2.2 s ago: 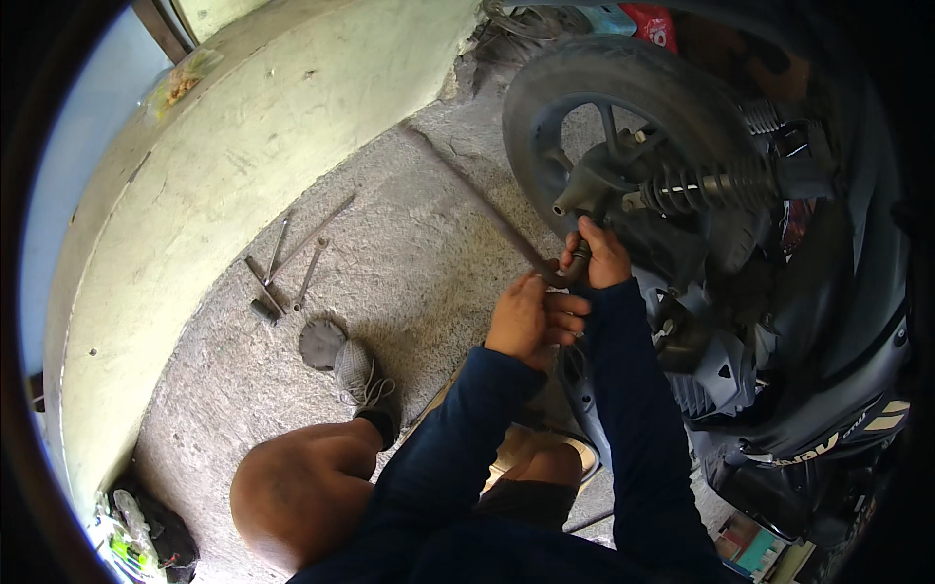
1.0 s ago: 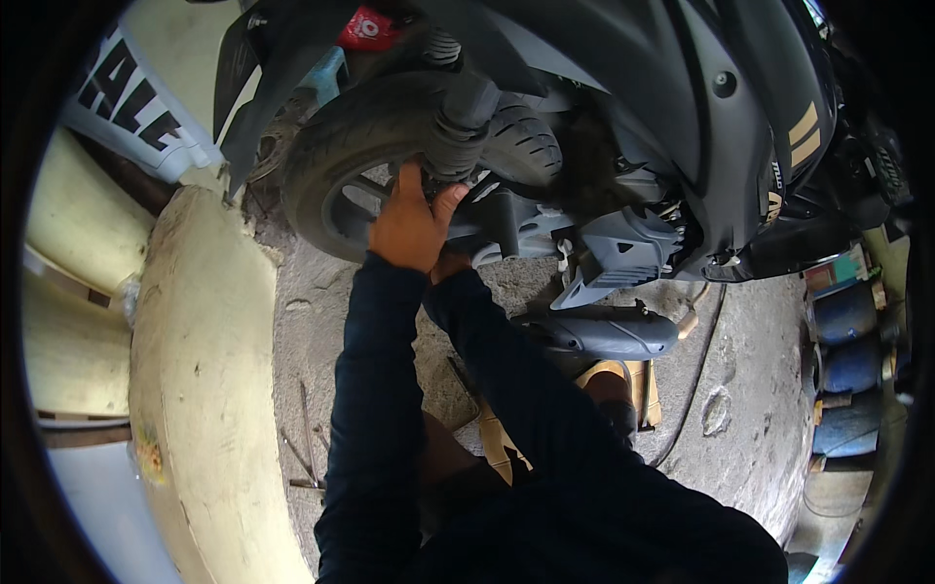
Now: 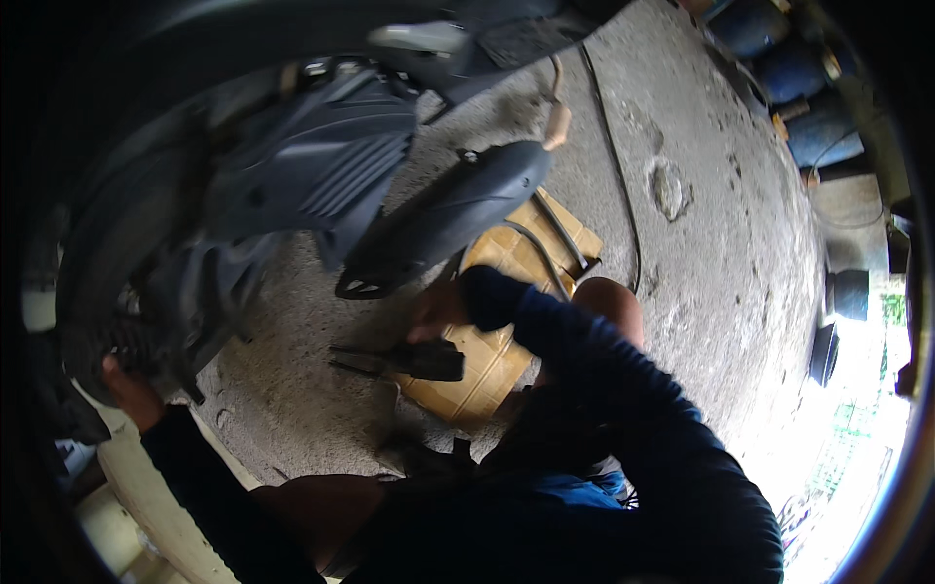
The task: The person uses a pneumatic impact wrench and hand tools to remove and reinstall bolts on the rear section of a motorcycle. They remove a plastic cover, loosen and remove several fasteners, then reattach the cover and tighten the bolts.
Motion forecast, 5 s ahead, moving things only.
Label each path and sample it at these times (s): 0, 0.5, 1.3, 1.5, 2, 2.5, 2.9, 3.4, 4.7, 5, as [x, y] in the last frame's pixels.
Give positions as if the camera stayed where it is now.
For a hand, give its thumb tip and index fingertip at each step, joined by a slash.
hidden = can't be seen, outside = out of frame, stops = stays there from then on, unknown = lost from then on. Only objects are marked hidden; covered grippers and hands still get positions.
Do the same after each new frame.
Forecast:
chrome socket wrench with extension and sliding handle: hidden hidden hidden hidden hidden [455, 152] [425, 322] [229, 389] [247, 410] [233, 424]
coil-spring rear shock absorber: [110, 350] [68, 391] [83, 403] [84, 406] [88, 412] [92, 418] [93, 335] [85, 349] stops
left hand: [106, 361]/[109, 347] [96, 361]/[93, 350] [105, 372]/[104, 364] [109, 401]/[114, 392] [104, 424]/[111, 419] [119, 380]/[119, 380] [135, 314]/[120, 318] [194, 378]/[200, 364] [180, 366]/[203, 344] [193, 369]/[209, 351]
right hand: [419, 341]/[407, 341] [573, 199]/[573, 194] [426, 174]/[428, 161] [400, 139]/[404, 130] [394, 124]/[402, 117] [448, 157]/[460, 149] [438, 344]/[410, 295] [250, 420]/[236, 410] [254, 398]/[266, 372] [237, 454]/[220, 427]

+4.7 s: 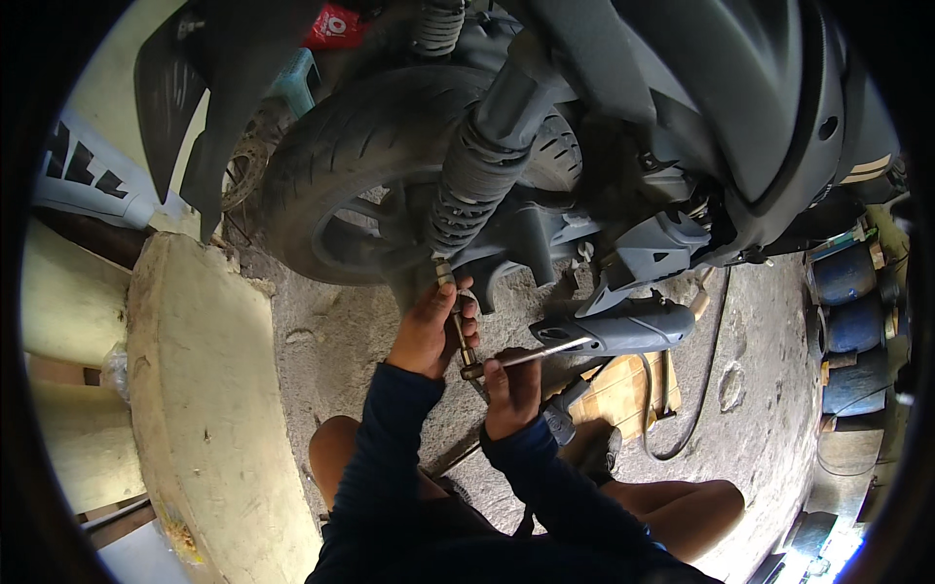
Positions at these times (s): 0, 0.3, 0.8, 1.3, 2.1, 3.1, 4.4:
chrome socket wrench with extension and sliding handle: [470, 366] [466, 367] [479, 349] [471, 362] [475, 360] [491, 356] [477, 356]
left hand: [445, 281]/[468, 283] [456, 294]/[462, 292] [436, 299]/[447, 288] [457, 287]/[463, 289] [446, 292]/[454, 292] [456, 289]/[460, 286] [451, 292]/[457, 280]
right hand: [490, 362]/[503, 349] [448, 398]/[467, 364] [472, 363]/[483, 348] [490, 362]/[482, 357] [458, 374]/[474, 341] stops

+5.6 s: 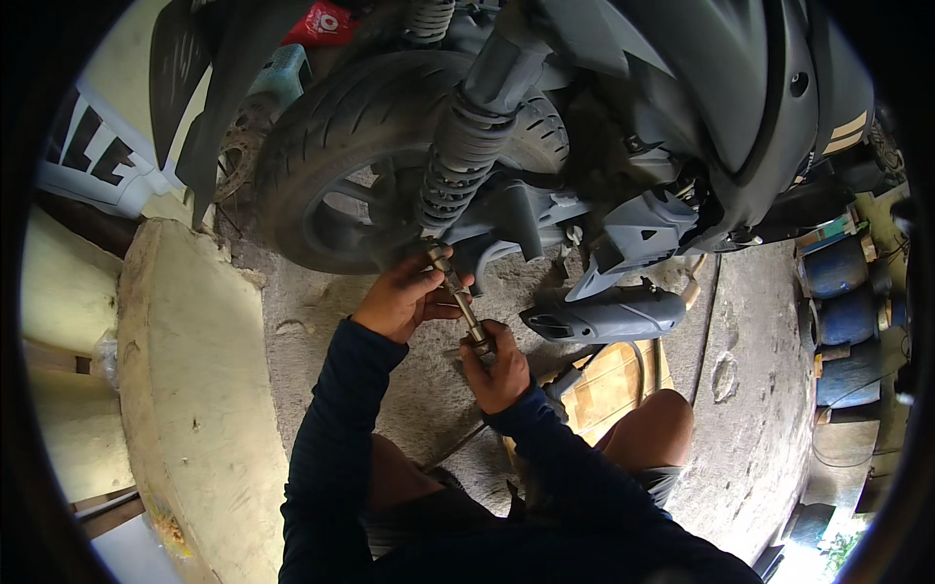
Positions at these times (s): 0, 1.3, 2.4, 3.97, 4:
chrome socket wrench with extension and sliding handle: [476, 333] hidden [488, 413] stops
coil-spring rear shock absorber: [470, 142] [434, 140] [426, 143] [360, 134] [360, 134]
left hand: [438, 266]/[453, 251] [477, 161]/[431, 134] [473, 167]/[428, 137] [534, 185]/[511, 172] [521, 185]/[498, 167]
right hand: [466, 353]/[479, 327] [400, 238]/[412, 230] [504, 357]/[513, 364] [518, 362]/[522, 362] [521, 361]/[523, 362]

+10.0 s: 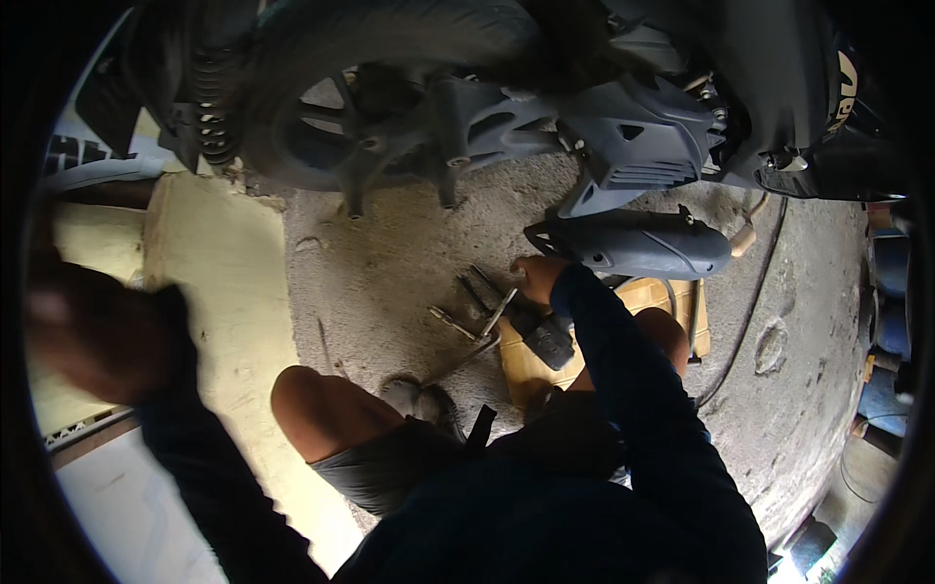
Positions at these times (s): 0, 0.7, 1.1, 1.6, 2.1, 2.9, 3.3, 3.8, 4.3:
black pneumatic impact wrench with air hose: [541, 334] [532, 343] [568, 336] [585, 300] [590, 304] [585, 300] [590, 304] stops
left hand: [251, 242]/[210, 195] [481, 318]/[473, 315] [556, 274]/[563, 269] [583, 221]/[590, 227] [590, 218]/[584, 226] [603, 261]/[581, 234] [606, 269]/[578, 243] stops
right hand: [526, 287]/[519, 271] [555, 329]/[551, 321] [604, 343]/[597, 312] [616, 305]/[613, 275] [608, 297]/[607, 270] [610, 294]/[611, 272] [607, 294]/[609, 274] stops

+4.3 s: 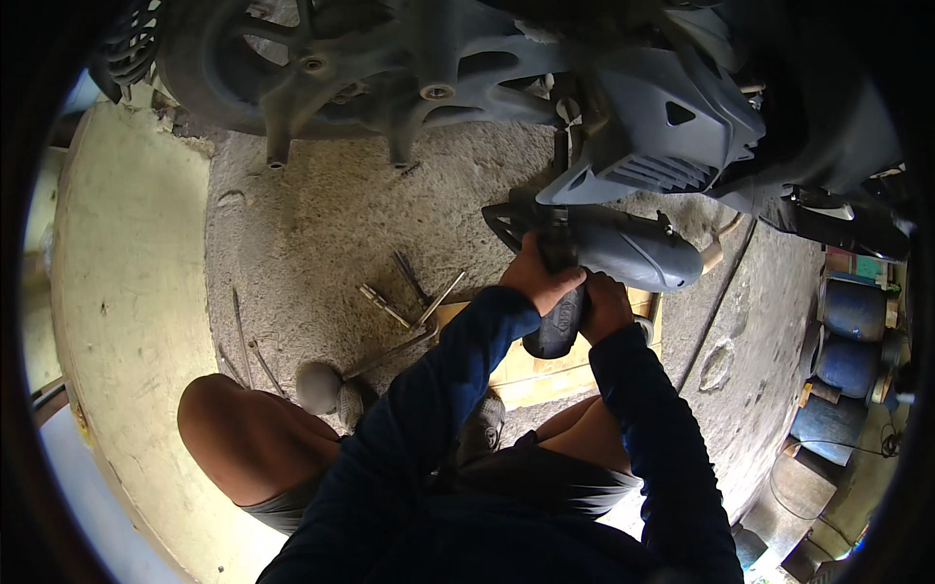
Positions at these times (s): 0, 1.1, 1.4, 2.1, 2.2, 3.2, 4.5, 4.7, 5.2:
black pneumatic impact wrench with air hose: [557, 312] [553, 306] [562, 311] [469, 357] [461, 350] [464, 331] [511, 373] [521, 381] [521, 381]
long rusty T-handle wrench: [241, 340] [241, 340] [241, 340] [241, 340] [241, 340] [243, 290] [645, 278] [638, 277] [642, 260]
left hand: [580, 275]/[549, 237] [562, 255]/[555, 228] [571, 254]/[564, 234] [248, 330]/[247, 325] [243, 353]/[239, 351] [283, 312]/[287, 297] [684, 511]/[694, 458] [698, 494]/[669, 475] [651, 315]/[643, 315]
right hand: [573, 300]/[576, 281] [593, 304]/[585, 274] [600, 308]/[592, 275] [516, 343]/[496, 325] [507, 333]/[485, 318] [437, 361]/[424, 320] [628, 425]/[633, 385] [623, 394]/[637, 356] [662, 397]/[691, 354]

